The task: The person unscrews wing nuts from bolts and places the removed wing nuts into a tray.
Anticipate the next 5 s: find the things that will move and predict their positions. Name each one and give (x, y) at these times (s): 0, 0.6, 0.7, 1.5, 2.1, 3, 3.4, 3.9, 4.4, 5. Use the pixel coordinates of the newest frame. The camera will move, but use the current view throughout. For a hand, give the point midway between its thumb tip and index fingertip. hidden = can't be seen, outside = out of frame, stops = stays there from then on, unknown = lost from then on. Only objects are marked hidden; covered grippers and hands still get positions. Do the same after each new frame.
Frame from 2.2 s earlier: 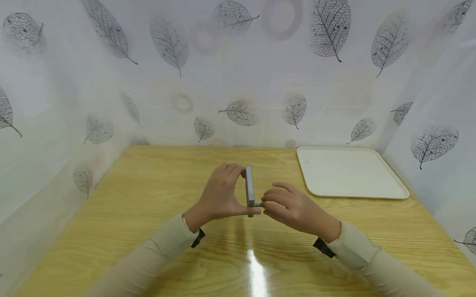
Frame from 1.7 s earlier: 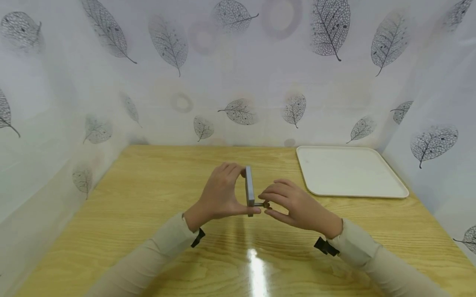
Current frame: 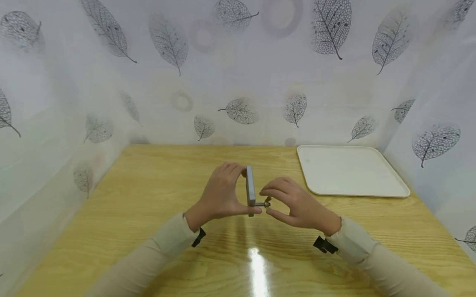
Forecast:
right hand: (263, 203) (266, 214) (266, 213) (267, 216) (267, 210) (269, 212) (268, 209) (270, 212) (266, 206) (268, 213)

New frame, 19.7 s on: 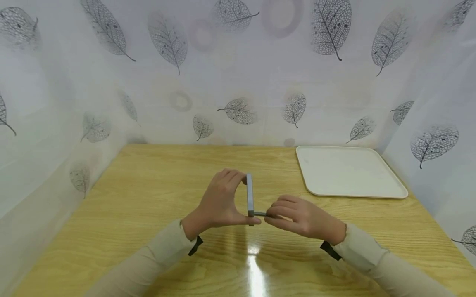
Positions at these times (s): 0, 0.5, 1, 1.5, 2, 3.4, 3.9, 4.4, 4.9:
brass wing nut: (276, 216) (275, 216) (275, 214) (275, 215) (275, 216) (330, 173) (344, 165) (339, 163) (338, 167)
right hand: (267, 222) (268, 223) (267, 226) (269, 219) (272, 221) (327, 177) (338, 171) (335, 169) (334, 165)

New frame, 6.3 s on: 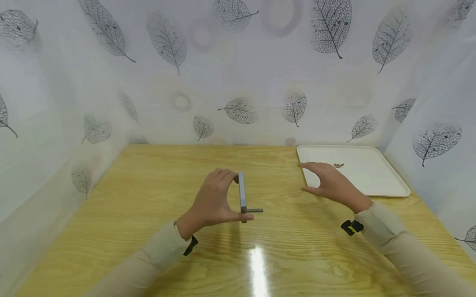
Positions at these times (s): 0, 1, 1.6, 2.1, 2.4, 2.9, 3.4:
gray metal plate with bolt: (242, 195) (243, 187) (245, 186) (246, 186) (246, 185) (246, 185) (243, 189)
left hand: (247, 200) (247, 192) (250, 191) (250, 190) (250, 190) (252, 191) (243, 186)
right hand: (301, 178) (252, 197) (243, 197) (241, 197) (241, 195) (246, 191) (251, 193)

